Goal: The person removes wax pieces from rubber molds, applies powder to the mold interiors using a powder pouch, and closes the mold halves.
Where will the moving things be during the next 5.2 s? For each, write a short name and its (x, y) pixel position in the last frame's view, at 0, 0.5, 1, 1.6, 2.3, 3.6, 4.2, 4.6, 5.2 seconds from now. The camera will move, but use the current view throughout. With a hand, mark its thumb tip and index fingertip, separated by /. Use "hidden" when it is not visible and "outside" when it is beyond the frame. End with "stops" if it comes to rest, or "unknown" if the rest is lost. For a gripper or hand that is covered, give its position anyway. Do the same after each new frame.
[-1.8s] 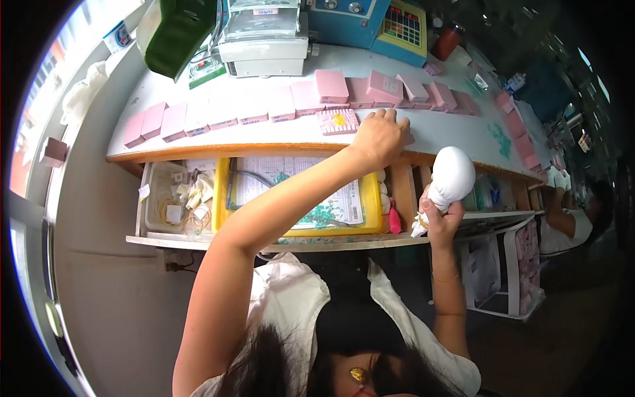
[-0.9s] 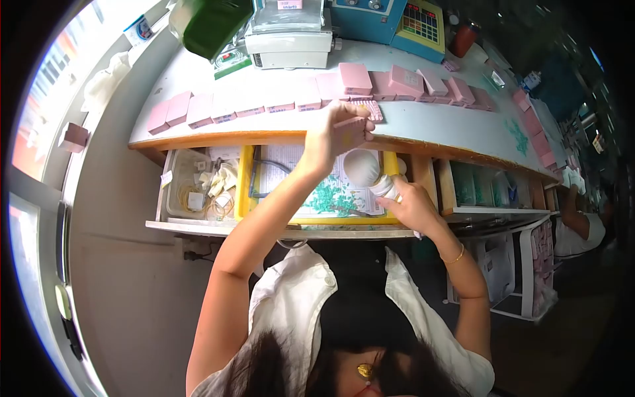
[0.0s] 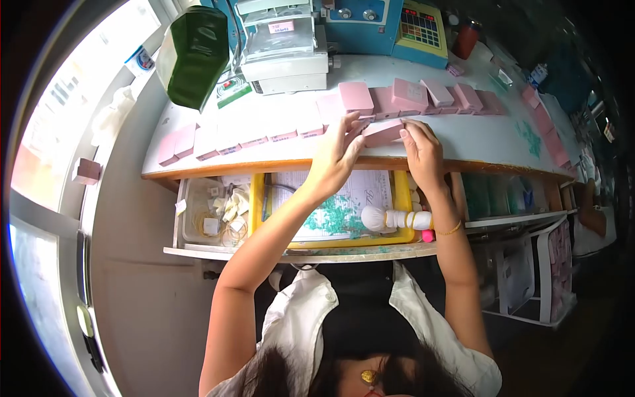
clear plastic plate: (281, 40) (281, 40) (273, 89) (330, 191) (300, 100) (282, 41) stops
pink rubber mold: (282, 27) (282, 27) (279, 53) (300, 115) hidden (296, 115) (226, 134) stops
pink rubber mold half: (385, 135) (404, 144) (406, 146) (353, 161) (298, 65) hidden hidden hidden hidden
pink rubber mold half: (382, 130) (399, 139) (403, 140) (354, 156) (296, 58) hidden hidden hidden hidden
pink rubber mold half: (490, 104) (490, 104) (490, 104) (490, 104) (490, 104) (490, 104) (490, 104) (492, 107) (395, 145)
pink rubber mold half: (490, 100) (490, 100) (490, 100) (490, 100) (490, 100) (490, 100) (490, 100) (492, 103) (394, 140)
left hand: (364, 140)/(357, 116) (351, 93)/(349, 95) (238, 116)/(259, 118) (313, 238)/(330, 225) (269, 142)/(298, 139) (295, 124)/(296, 99) (228, 127)/(214, 114) (262, 124)/(247, 106) (260, 124)/(245, 107)
right hand: (400, 134)/(401, 127) (412, 133)/(418, 118) (401, 157)/(409, 132) (359, 180)/(372, 150) (390, 142)/(395, 115) (386, 148)/(386, 132) (397, 136)/(399, 122) (499, 112)/(503, 104) (406, 130)/(409, 129)

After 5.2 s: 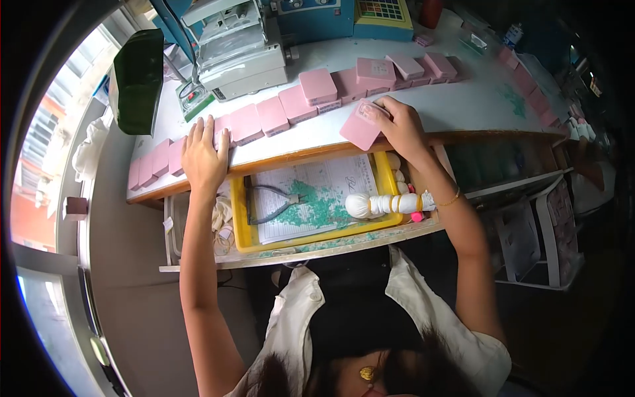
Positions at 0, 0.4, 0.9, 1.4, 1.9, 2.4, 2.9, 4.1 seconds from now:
pink rubber mold half: (364, 127) (356, 128) (356, 129) (331, 141) (289, 141) (292, 172) (295, 175) (293, 142)
pink rubber mold half: (363, 122) (359, 122) (364, 110) (412, 113) stops
green wax piece: hidden hidden (359, 128) (335, 143) (302, 139) (299, 168) (299, 174) (459, 120)
left hand: (226, 131)/(209, 117) (289, 158)/(302, 137) (337, 164)/(353, 138) (330, 153)/(344, 161) (310, 162)/(317, 129) (275, 132)/(312, 146) (277, 137)/(310, 158) (285, 154)/(289, 138)
right hand: (374, 110)/(378, 109) (359, 142)/(366, 128) (369, 108)/(373, 106) (345, 163)/(341, 120) (328, 148)/(323, 135) (313, 173)/(317, 172) (310, 176)/(311, 178) (470, 129)/(469, 126)

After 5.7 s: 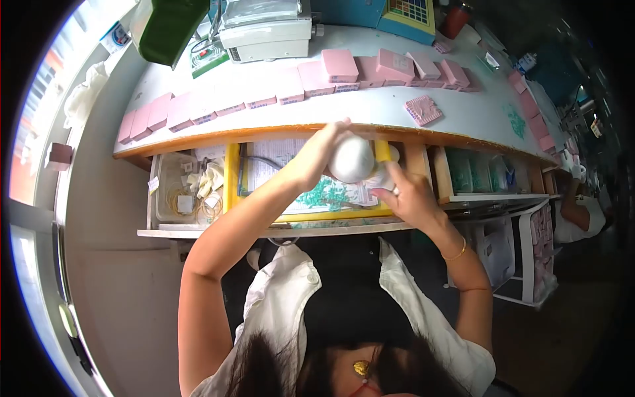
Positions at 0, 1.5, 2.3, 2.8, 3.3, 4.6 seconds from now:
white cloth powder pouch: (361, 165) (356, 157) (381, 185) stops
clear plastic plate: (263, 10) (263, 10) (263, 10) (263, 10) (250, 11) (333, 143)
pink rubber mold half: hidden outside outside outside outside (269, 75)
pink rubber mold half: hidden outside outside outside outside (270, 69)
pink rubber mold half: hidden (361, 103) (360, 93) (388, 97) (406, 107) (347, 101)
pink rubber mold half: (424, 110) (329, 122) (307, 97) (376, 94) (390, 102) (341, 102)
left hand: (339, 118)/(355, 136) (315, 100)/(343, 109) (302, 105)/(306, 79) (373, 109)/(373, 90) (220, 29)/(231, 32) (305, 179)/(324, 180)
right hand: (376, 193)/(384, 169) (369, 189)/(378, 171) (363, 111)/(372, 94) (384, 111)/(395, 90) (390, 110)/(408, 102) (355, 132)/(365, 87)

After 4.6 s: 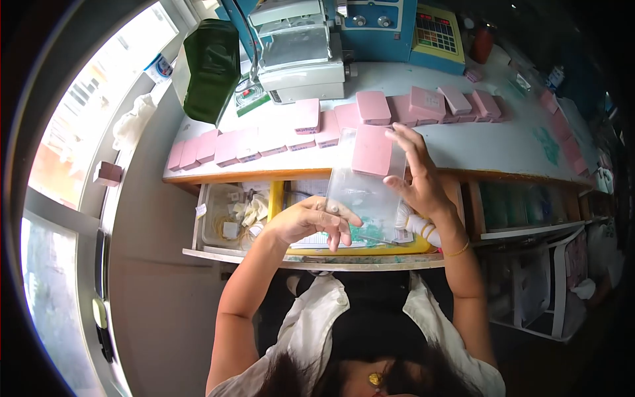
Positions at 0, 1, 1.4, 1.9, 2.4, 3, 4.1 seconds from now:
clear plastic plate: (364, 189) (358, 186) (355, 196) (300, 106) (295, 49) stops
pink rubber mold half: (372, 155) (364, 143) (365, 190) (297, 77) (294, 40) hidden hidden
pink rubber mold half: (372, 149) (364, 137) (371, 185) (299, 68) (294, 37) hidden hidden
pink rubber mold half: hidden (502, 111) (502, 111) (502, 111) (502, 111) (502, 111) (424, 167)
pink rubber mold half: hidden (502, 107) (502, 107) (502, 107) (502, 107) (502, 107) (423, 161)
left hand: (338, 221)/(357, 221) (325, 214)/(345, 218) (334, 236)/(353, 225) (269, 138)/(291, 140) (271, 66)/(281, 68) (305, 88)/(289, 60) outside
right hand: (384, 179)/(393, 133) (379, 171)/(390, 130) (373, 208)/(387, 193) (391, 154)/(390, 135) (466, 225)/(441, 223) (545, 380)/(500, 372) (432, 180)/(437, 163)

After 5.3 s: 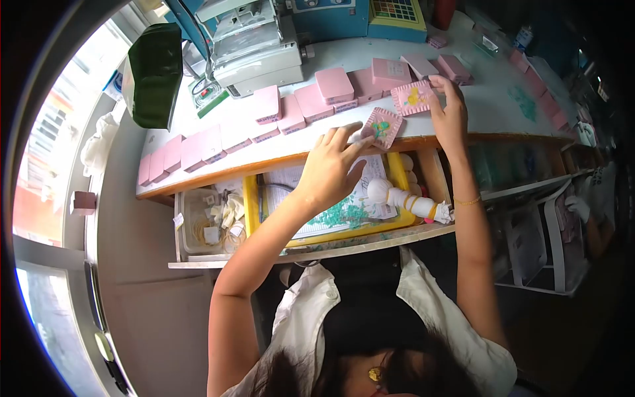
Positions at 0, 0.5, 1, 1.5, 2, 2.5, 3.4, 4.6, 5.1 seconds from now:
white cloth powder pouch: (401, 199) (401, 199) (401, 199) (401, 199) (401, 199) (401, 199) (401, 199) (365, 186) (475, 136)
pink rubber mold half: (382, 128) (321, 141) (309, 166) (309, 174) (301, 167) (303, 162) (323, 130) hidden (342, 123)
green wax piece: (381, 128) (328, 143) (315, 164) (314, 176) (327, 169) (328, 166) (524, 96) hidden hidden
left hand: (361, 165)/(374, 136) (347, 163)/(348, 160) (302, 133)/(338, 131) (295, 133)/(328, 155) (298, 130)/(329, 144) (318, 151)/(326, 158) (320, 148)/(330, 122) (332, 153)/(356, 162) (410, 115)/(410, 97)
right hand: (429, 88)/(432, 77) (353, 158)/(348, 142) (342, 162)/(340, 155) (326, 176)/(326, 174) (336, 173)/(341, 170) (347, 165)/(340, 161) (530, 104)/(532, 100) (382, 215)/(385, 186) (465, 157)/(483, 116)

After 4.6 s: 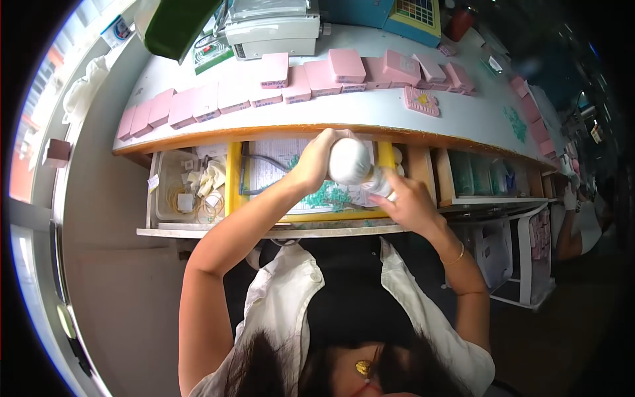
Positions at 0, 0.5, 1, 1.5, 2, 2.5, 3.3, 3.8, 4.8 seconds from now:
white cloth powder pouch: (360, 169) (472, 140) (488, 152) (403, 141) (348, 159) (380, 131) (376, 180) stops
pink rubber mold half: hidden (361, 99) (361, 99) (361, 99) (361, 99) (361, 99) (361, 99) (361, 99) (373, 106)
pink rubber mold half: (422, 101) (425, 103) (436, 139) (382, 120) (311, 122) (307, 130) (316, 124) (304, 90) (363, 102)
left hand: (333, 130)/(355, 143) (415, 109)/(418, 93) (431, 139)/(441, 135) (389, 100)/(392, 68) (291, 96)/(336, 90) (273, 98)/(316, 101) (282, 80)/(330, 101) (301, 78)/(317, 76) (368, 114)/(357, 90)
right hand: (374, 200)/(381, 172) (466, 157)/(488, 124) (474, 165)/(484, 145) (400, 173)/(406, 150) (343, 187)/(336, 174) (393, 168)/(402, 127) (350, 158)/(361, 143) (356, 136)/(367, 98) (384, 116)/(387, 97)

